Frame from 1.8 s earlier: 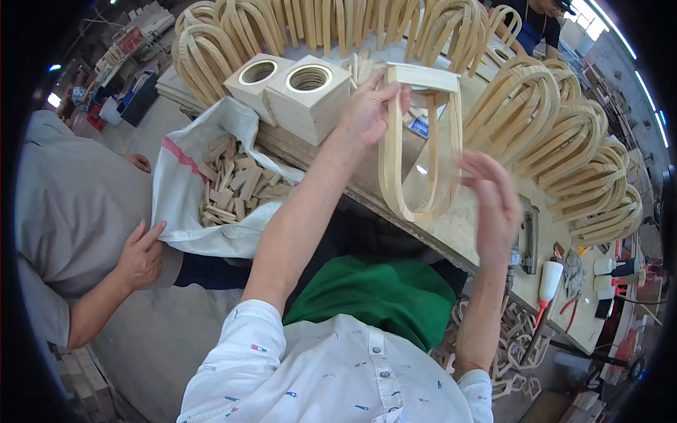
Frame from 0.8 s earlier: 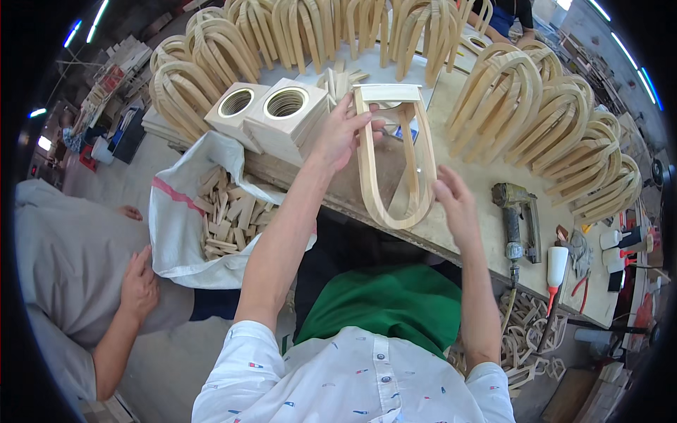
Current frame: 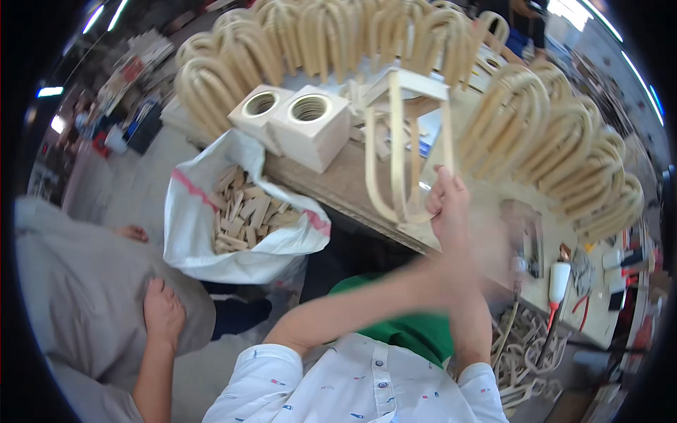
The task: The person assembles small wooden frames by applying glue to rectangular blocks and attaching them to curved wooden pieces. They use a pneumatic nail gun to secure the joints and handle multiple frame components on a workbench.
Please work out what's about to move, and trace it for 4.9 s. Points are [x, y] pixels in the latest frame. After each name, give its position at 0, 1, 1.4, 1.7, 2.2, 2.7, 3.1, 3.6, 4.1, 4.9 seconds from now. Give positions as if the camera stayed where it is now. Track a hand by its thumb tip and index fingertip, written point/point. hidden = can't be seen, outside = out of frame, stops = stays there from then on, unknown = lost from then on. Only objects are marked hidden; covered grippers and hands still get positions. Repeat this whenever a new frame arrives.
arched wooden frame with square base: [408, 143] [427, 164] [442, 173] [440, 178] [442, 177] [436, 180] [436, 185] [445, 190] [448, 183] [411, 182]
left hand: [477, 266]/[478, 245] [307, 219]/[334, 222] [298, 203]/[327, 198] [243, 199]/[275, 181] [219, 173]/[257, 154] [278, 183]/[319, 185] [312, 191]/[337, 195] [372, 209]/[375, 207] [409, 232]/[398, 182] [353, 208]/[346, 183]
right hand: [444, 170]/[436, 169] [466, 197]/[456, 190] [479, 210]/[470, 202] [481, 214]/[470, 206] [480, 213]/[470, 206] [474, 214]/[464, 207] [471, 220]/[463, 213] [482, 227]/[470, 219] [475, 222]/[468, 215] [446, 219]/[437, 213]

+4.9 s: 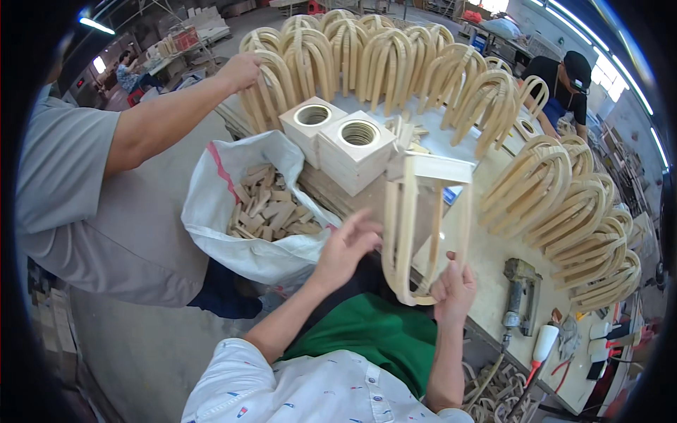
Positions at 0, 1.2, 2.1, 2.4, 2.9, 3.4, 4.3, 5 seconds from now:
arched wooden frame with square base: [427, 222] [380, 216] [297, 242] [293, 245] [304, 250] [365, 199] [474, 415] outside
left hand: [371, 235]/[368, 211] [353, 195]/[332, 158] [239, 195]/[251, 191] [247, 188]/[260, 187] [264, 198]/[279, 192] [301, 189]/[298, 165] [475, 383]/[479, 378] [418, 307]/[420, 305]
right hand: [452, 262]/[446, 255] [410, 254]/[402, 248] [369, 247]/[350, 251] [365, 252]/[347, 255] [369, 258]/[355, 260] [397, 261]/[398, 247] outside outside

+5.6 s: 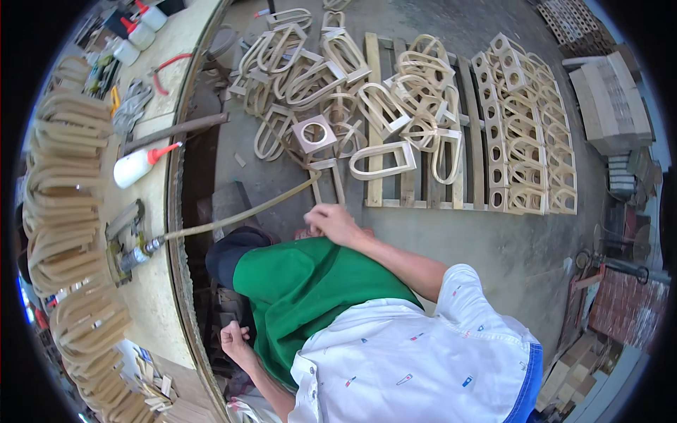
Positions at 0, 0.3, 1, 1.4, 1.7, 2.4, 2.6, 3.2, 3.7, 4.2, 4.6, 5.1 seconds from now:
stack of small wooden blocks: hidden hidden [163, 391] [163, 391] [163, 392] [161, 362] [154, 340] [157, 361] [164, 355] [164, 353] [165, 360] [164, 362]
left hand: [233, 323]/[238, 327] [225, 335]/[242, 338] [249, 371]/[250, 366] [210, 373]/[218, 374] [175, 387]/[168, 390] [150, 361]/[140, 351] [150, 363]/[145, 354] [152, 368]/[145, 359] [162, 360]/[151, 349] [164, 375]/[157, 370] [170, 379]/[162, 374] [168, 364]/[159, 366]
right hand: [307, 216]/[309, 224] outside outside [174, 352]/[174, 353] [167, 378]/[159, 373] [176, 362]/[168, 353] [168, 342]/[163, 335] [162, 349]/[159, 347] [172, 344]/[160, 337] [172, 347]/[163, 342] [171, 355]/[165, 349] [172, 358]/[163, 351]

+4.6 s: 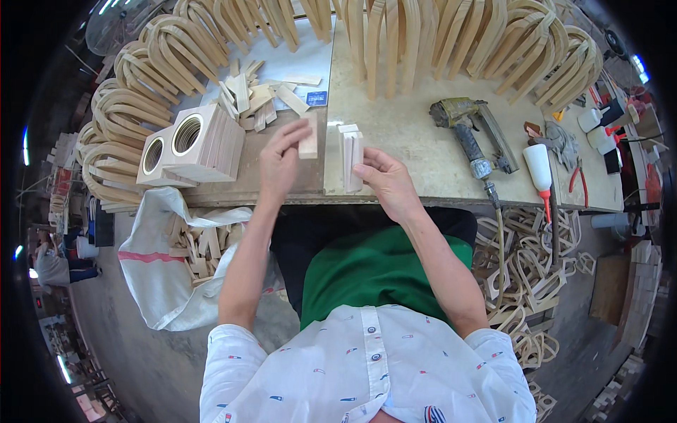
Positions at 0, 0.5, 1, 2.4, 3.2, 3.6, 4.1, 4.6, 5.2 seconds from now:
stack of small wooden blocks: [351, 158] [346, 154] [351, 156] [349, 167] [370, 152] [369, 145] [398, 178] [363, 223] [370, 231]
left hand: [300, 143]/[308, 132] [333, 151]/[317, 127] [338, 156]/[337, 134] [333, 162]/[346, 143] [360, 167]/[356, 138] [356, 163]/[361, 139] [380, 187]/[381, 163] [358, 229]/[355, 212] [363, 241]/[360, 220]
right hand: [356, 167]/[351, 150] [352, 167]/[352, 150] [355, 170]/[355, 148] [358, 186]/[355, 166] [374, 177]/[375, 161] [408, 166]/[407, 156] [396, 177]/[391, 167] [525, 146]/[534, 139] [532, 155]/[536, 148]

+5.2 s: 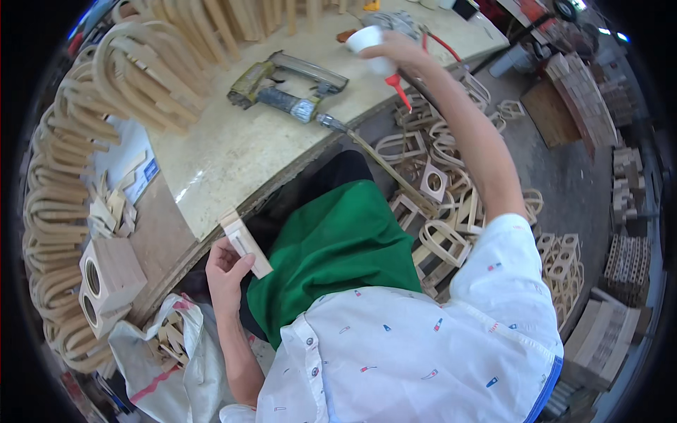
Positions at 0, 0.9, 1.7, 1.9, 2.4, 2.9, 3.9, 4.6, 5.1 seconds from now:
stack of small wooden blocks: [246, 244] [214, 211] [215, 209] [213, 210] [219, 205] [214, 207] [215, 206] [180, 194] [190, 190]
white glue bottle with red nozzle: [373, 53] [211, 70] [229, 71] [246, 66] [232, 84] [248, 81] [238, 104] [261, 91] [215, 132]
left hand: [251, 255]/[239, 239] [221, 229]/[208, 208] [221, 226]/[210, 206] [219, 225]/[209, 207] [225, 220]/[215, 202] [221, 220]/[210, 204] [222, 219]/[210, 206] [165, 196]/[178, 186] [175, 190]/[192, 185]
right hand: [359, 57]/[365, 48] [220, 56]/[219, 30] [237, 61]/[233, 36] [252, 55]/[251, 32] [239, 73]/[234, 53] [255, 71]/[253, 43] [244, 100]/[239, 71] [269, 87]/[263, 51] [218, 143]/[213, 92]

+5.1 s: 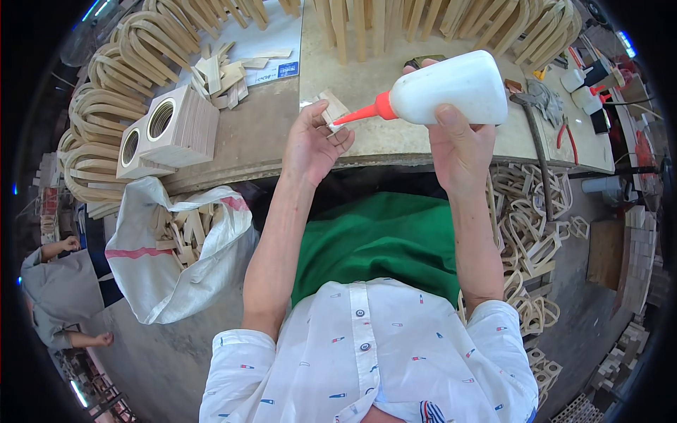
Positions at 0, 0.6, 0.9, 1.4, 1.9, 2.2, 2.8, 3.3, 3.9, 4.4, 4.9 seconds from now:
stack of small wooden blocks: [331, 112] [319, 119] [322, 116] [327, 117] [322, 119] [326, 116] [328, 121] [321, 124] [322, 122] stops
white glue bottle with red nozzle: [442, 92] [457, 95] [439, 98] [439, 97] [451, 101] [436, 103] [441, 101] [452, 107] [438, 109] [435, 106] [430, 104]
left hand: [320, 102]/[332, 109] [306, 106]/[321, 109] [311, 105]/[330, 113] [317, 106]/[337, 115] [308, 106]/[329, 113] [313, 106]/[335, 113] [314, 108]/[335, 115] [306, 113]/[325, 119] [308, 109]/[327, 115] stops
right hand: [443, 102]/[444, 60] [453, 105]/[458, 80] [433, 110]/[438, 80] [425, 109]/[436, 81] [435, 113]/[448, 85] [419, 119]/[434, 89] [426, 116]/[440, 87] [437, 116]/[448, 92] [435, 116]/[434, 97] [416, 125]/[429, 94] [408, 125]/[422, 96]

